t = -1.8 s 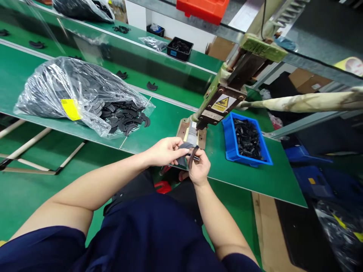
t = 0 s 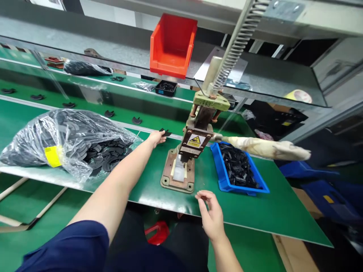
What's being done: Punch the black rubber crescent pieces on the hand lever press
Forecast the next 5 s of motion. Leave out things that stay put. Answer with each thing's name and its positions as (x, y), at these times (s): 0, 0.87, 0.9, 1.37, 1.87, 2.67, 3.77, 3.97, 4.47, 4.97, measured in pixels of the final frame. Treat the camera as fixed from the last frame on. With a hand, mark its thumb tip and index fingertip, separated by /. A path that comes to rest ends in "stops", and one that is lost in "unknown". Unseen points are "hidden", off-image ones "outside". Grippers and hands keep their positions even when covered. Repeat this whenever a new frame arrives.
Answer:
tape-wrapped press lever: (261, 147) (261, 147) (261, 147) (261, 147) (261, 147) (261, 147) (261, 147) (261, 147) (256, 146) (219, 173)
black rubber crescent assembly: (166, 133) (154, 128) stops
small black strip: hidden hidden hidden hidden hidden (165, 191) (157, 209) (159, 212) (173, 170) (177, 168)
left hand: (166, 132)/(164, 134) (165, 153)/(163, 152) (165, 153)/(163, 151) (170, 138)/(168, 133) (170, 143)/(168, 142) (170, 187)/(167, 181) (160, 207)/(164, 196) (161, 208)/(165, 202) (170, 164)/(172, 164) (175, 165)/(178, 166)
right hand: (200, 200)/(199, 194) (227, 174)/(230, 173) (227, 174)/(230, 173) (228, 172)/(230, 176) (237, 167)/(240, 168) (170, 187)/(168, 183) (173, 197)/(173, 196) (172, 199)/(171, 198) (284, 164)/(274, 144) (214, 197)/(216, 203)

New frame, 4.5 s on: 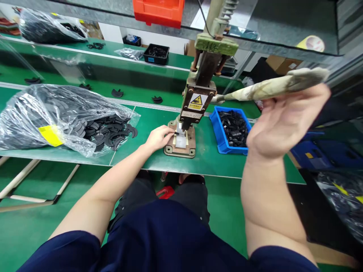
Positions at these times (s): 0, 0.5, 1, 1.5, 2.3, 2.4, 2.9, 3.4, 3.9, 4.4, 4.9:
tape-wrapped press lever: (269, 88) (226, 128) (221, 127) (221, 128) (223, 128) (223, 128) (224, 128) (222, 126) (220, 127) stops
black rubber crescent piece: hidden hidden (132, 125) (148, 127) (176, 134) (178, 133) (178, 133) stops
black rubber crescent piece: hidden hidden hidden hidden hidden hidden hidden hidden hidden (128, 123) (165, 128)
left hand: (173, 134)/(176, 134) (178, 134)/(181, 136) (135, 130)/(140, 124) (145, 129)/(149, 127) (179, 133)/(173, 132) (180, 133)/(175, 133) (185, 132)/(179, 133) (179, 143)/(179, 141) (122, 134)/(123, 128) (130, 128)/(127, 126) (165, 125)/(163, 127)
right hand: (298, 100)/(289, 84) (221, 149)/(222, 155) (213, 152)/(216, 157) (213, 152)/(216, 157) (213, 152)/(215, 157) (212, 153)/(215, 158) (215, 153)/(215, 157) (214, 153)/(217, 157) stops

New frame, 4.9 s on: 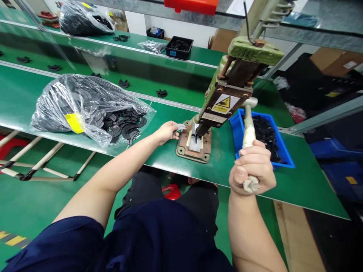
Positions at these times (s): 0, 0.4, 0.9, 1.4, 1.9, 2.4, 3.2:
tape-wrapped press lever: (250, 138) (250, 137) (249, 138) (249, 135) (249, 135) (330, 97) (330, 97)
black rubber crescent piece: (196, 138) (196, 138) (196, 138) (196, 138) (196, 138) (189, 146) (188, 165)
black rubber crescent piece: (180, 128) (189, 131) (190, 131) (191, 131) (190, 133) (179, 145) (178, 163)
left hand: (180, 125)/(178, 127) (192, 132)/(187, 132) (194, 132)/(188, 133) (195, 134)/(188, 133) (196, 134)/(189, 135) (187, 140)/(177, 144) (188, 157)/(178, 158)
right hand: (237, 166)/(239, 171) (239, 167)/(238, 171) (239, 167)/(239, 171) (240, 168)/(239, 173) (239, 167)/(239, 172) (244, 141)/(267, 127) (189, 168)/(188, 163)

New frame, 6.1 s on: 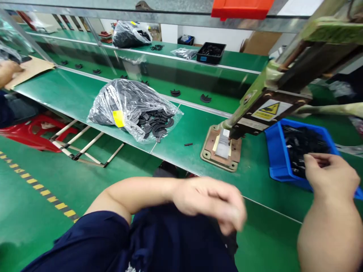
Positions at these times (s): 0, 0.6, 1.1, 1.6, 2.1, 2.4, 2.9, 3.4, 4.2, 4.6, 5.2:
tape-wrapped press lever: (337, 110) (337, 110) (337, 110) (337, 110) outside hidden (309, 151) (306, 148) (312, 153) (314, 155) (317, 154)
small black strip: (188, 144) (189, 147) (190, 149) (190, 150) (226, 143) (231, 144) (229, 143) (230, 143) (230, 143) hidden hidden
black rubber crescent piece: hidden hidden hidden hidden hidden hidden hidden (157, 132) (199, 137) (224, 140) (223, 141)
left hand: (228, 216)/(224, 221) (188, 145)/(185, 146) (188, 149)/(186, 150) (188, 151)/(189, 151) (218, 142)/(220, 142) (222, 143)/(224, 145) (222, 143)/(224, 143) (160, 139)/(158, 133) (199, 134)/(193, 141) (228, 141)/(218, 142) (228, 145)/(222, 144)
right hand: (304, 162)/(309, 158) (255, 176)/(254, 172) (206, 165)/(204, 159) (193, 150)/(193, 151) unknown

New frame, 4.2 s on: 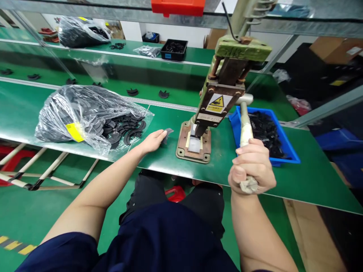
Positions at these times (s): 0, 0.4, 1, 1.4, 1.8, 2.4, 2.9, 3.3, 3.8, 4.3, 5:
tape-wrapped press lever: (247, 136) (248, 137) (250, 136) (244, 132) (245, 132) (246, 133) (244, 134) (244, 133) (244, 134) (270, 122) (345, 87)
black rubber crescent piece: (167, 135) (191, 134) (192, 135) (193, 136) (193, 136) (193, 136) (193, 136) (193, 136) (193, 136) (192, 136) (188, 164)
black rubber crescent piece: hidden hidden hidden hidden hidden (142, 125) (175, 133) (186, 131) (187, 132) (184, 135) (173, 163)
left hand: (168, 132)/(164, 140) (196, 134)/(188, 136) (198, 137)/(193, 137) (170, 147)/(171, 144) (135, 133)/(130, 131) (145, 128)/(139, 124) (182, 134)/(177, 133) (192, 133)/(187, 134) (193, 135)/(184, 134) (193, 134)/(184, 137) (191, 158)/(180, 161)

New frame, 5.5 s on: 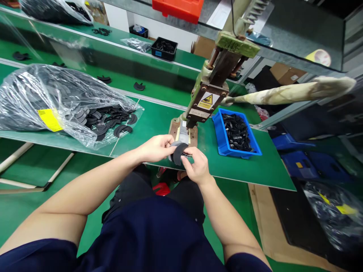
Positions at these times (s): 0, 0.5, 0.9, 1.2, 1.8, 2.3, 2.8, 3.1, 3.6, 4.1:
black rubber crescent piece: (174, 150) (182, 154) (183, 151) (170, 122) (174, 91) (174, 91) (174, 91) (174, 91) hidden hidden
small black clip: hidden hidden hidden hidden hidden hidden (233, 135) (244, 133) (189, 158) (185, 162)
left hand: (181, 147)/(171, 149) (186, 150)/(173, 156) (186, 148)/(178, 148) (170, 119)/(165, 124) (170, 109)/(167, 116) (167, 133)/(161, 138) (168, 133)/(162, 138) (165, 131)/(160, 136) (183, 164)/(185, 156) (182, 166)/(187, 159)
right hand: (183, 158)/(182, 153) (185, 160)/(184, 155) (186, 158)/(185, 153) (198, 154)/(198, 147) (236, 139)/(237, 137) (227, 137)/(231, 136) (231, 135)/(235, 134) (241, 132)/(240, 133) (191, 164)/(193, 157) (186, 165)/(192, 154)

